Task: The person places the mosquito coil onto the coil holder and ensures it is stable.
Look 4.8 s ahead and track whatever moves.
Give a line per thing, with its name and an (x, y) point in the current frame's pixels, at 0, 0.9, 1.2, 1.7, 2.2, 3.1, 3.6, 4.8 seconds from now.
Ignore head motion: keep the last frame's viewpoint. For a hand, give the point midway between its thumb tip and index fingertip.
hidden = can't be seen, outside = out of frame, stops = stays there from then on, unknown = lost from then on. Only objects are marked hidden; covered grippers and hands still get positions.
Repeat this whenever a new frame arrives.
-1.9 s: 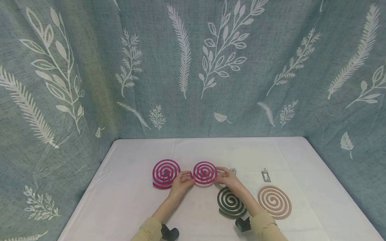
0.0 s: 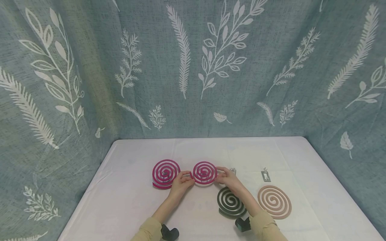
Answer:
left hand: (185, 174) (185, 174) (185, 174) (185, 174) (185, 175) (180, 175) (187, 169) (211, 194)
right hand: (207, 172) (207, 172) (207, 172) (207, 172) (208, 172) (215, 173) (227, 174) (239, 198)

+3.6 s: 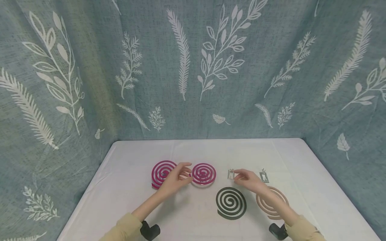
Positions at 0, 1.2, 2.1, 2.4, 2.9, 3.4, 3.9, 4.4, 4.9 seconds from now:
dark green mosquito coil: (231, 202) (231, 202) (231, 202) (230, 202) (231, 197) (233, 184) (235, 171) (235, 163) (236, 164)
left hand: (186, 170) (210, 195) (212, 194) (211, 194) (211, 189) (212, 179) (213, 167) (214, 160) (215, 162)
right hand: (225, 175) (238, 199) (234, 200) (233, 199) (234, 194) (238, 181) (240, 169) (240, 163) (240, 164)

